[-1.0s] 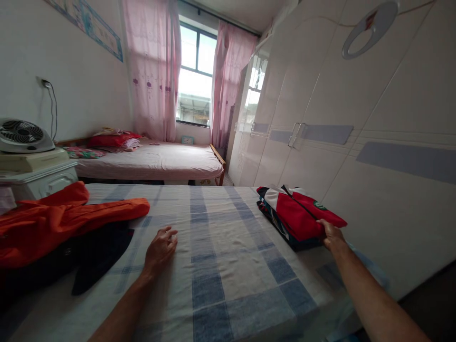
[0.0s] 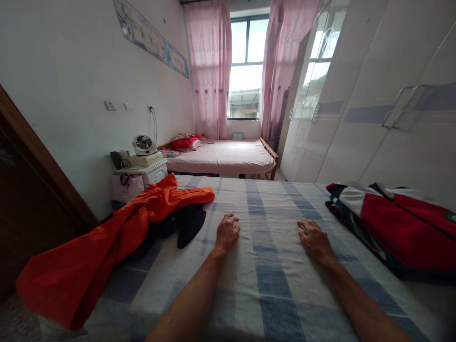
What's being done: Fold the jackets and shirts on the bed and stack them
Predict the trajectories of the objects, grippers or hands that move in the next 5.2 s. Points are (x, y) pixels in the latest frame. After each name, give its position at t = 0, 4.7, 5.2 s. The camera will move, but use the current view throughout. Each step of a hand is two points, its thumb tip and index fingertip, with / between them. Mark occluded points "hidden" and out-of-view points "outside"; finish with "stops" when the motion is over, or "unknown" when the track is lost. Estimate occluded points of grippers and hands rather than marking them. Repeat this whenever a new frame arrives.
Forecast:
orange hooded jacket: (118, 233) (238, 268) (234, 261)
left hand: (236, 225)/(241, 221) (175, 241)/(174, 237) (172, 241)/(167, 241)
right hand: (302, 229)/(297, 223) (380, 281)/(365, 265) (280, 223)/(283, 219)

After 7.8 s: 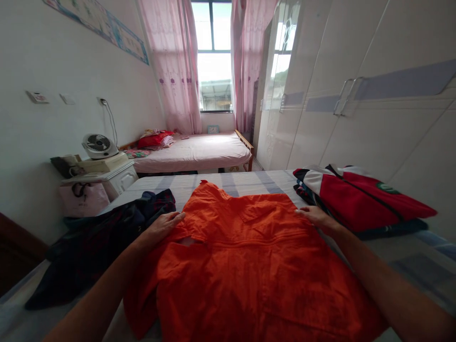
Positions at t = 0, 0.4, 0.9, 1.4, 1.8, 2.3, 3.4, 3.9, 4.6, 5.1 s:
orange hooded jacket: (246, 261) (246, 258) (227, 201) (228, 195) (229, 208) (227, 218) (230, 220) stops
left hand: (188, 215)/(187, 217) (190, 212)/(190, 220) (190, 145)/(188, 154) (187, 200)/(182, 208) (190, 215)/(193, 217) (187, 240)/(192, 240) (228, 220)/(230, 208) stops
right hand: (292, 212)/(295, 215) (285, 205)/(284, 210) (278, 161)/(278, 159) (297, 193)/(292, 193) (299, 198)/(295, 197) (300, 209)/(295, 208) (280, 193)/(282, 197) (248, 207)/(243, 200) (270, 178)/(269, 183) (255, 188)/(254, 181)

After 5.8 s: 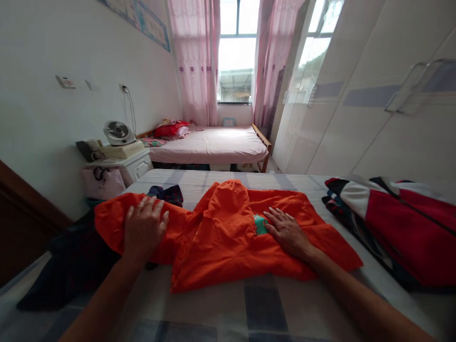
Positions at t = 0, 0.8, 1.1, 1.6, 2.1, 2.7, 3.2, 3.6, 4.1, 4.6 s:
orange hooded jacket: (235, 236) (234, 230) (238, 230) (238, 230) (235, 229) (247, 234) (241, 235) (242, 238) (237, 238) (247, 234)
left hand: (167, 213)/(164, 203) (207, 227)/(206, 229) (224, 238)/(226, 220) (222, 241)/(224, 227) (223, 197)/(217, 204) (249, 231)/(249, 235) (219, 247)/(236, 229) (211, 237)/(220, 226) (205, 241)/(222, 234) (238, 261)/(244, 242)
right hand: (267, 224)/(263, 214) (331, 228)/(333, 235) (306, 224)/(302, 207) (289, 231)/(286, 219) (290, 231)/(286, 220) (290, 231)/(287, 220) (316, 226)/(307, 218) (310, 263)/(312, 268) (314, 232)/(305, 217) (275, 249)/(269, 232)

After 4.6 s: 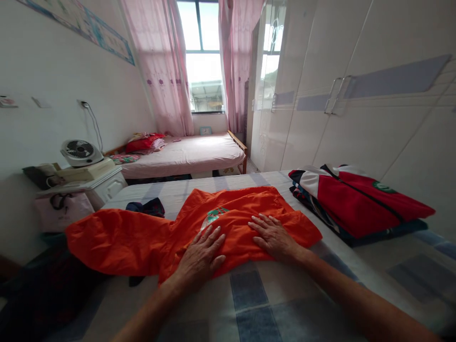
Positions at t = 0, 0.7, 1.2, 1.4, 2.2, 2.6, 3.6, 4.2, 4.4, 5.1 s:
orange hooded jacket: (228, 231) (229, 236) (226, 234) (224, 241) (223, 240) (215, 242) (210, 239) (217, 234) (217, 233) (222, 232)
left hand: (222, 257)/(226, 239) (203, 195)/(200, 199) (186, 200)/(188, 200) (187, 226)/(191, 231) (196, 225)/(200, 211) (199, 230)/(202, 211) (196, 232)/(205, 210) (204, 230)/(209, 225) (206, 220)/(208, 227) (211, 209)/(214, 214)
right hand: (253, 239)/(248, 226) (269, 190)/(265, 185) (282, 187)/(277, 186) (285, 202)/(281, 203) (272, 209)/(266, 211) (228, 199)/(228, 203) (222, 199)/(223, 197) (238, 193)/(235, 191) (252, 196)/(250, 195) unknown

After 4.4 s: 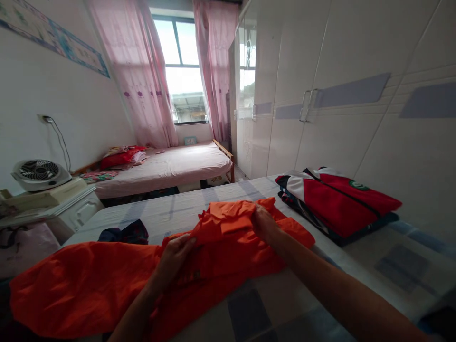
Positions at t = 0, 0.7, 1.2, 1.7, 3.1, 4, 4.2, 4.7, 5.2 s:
orange hooded jacket: (210, 255) (216, 251) (217, 252) (217, 260) (213, 257) (213, 260) (213, 260) (211, 265) (229, 262)
left hand: (197, 239)/(200, 247) (202, 226)/(206, 231) (214, 230)/(216, 219) (197, 247)/(208, 226) (191, 240)/(196, 222) (221, 238)/(221, 224) (221, 247)/(220, 234) (67, 283)/(17, 284) (193, 275)/(194, 254)

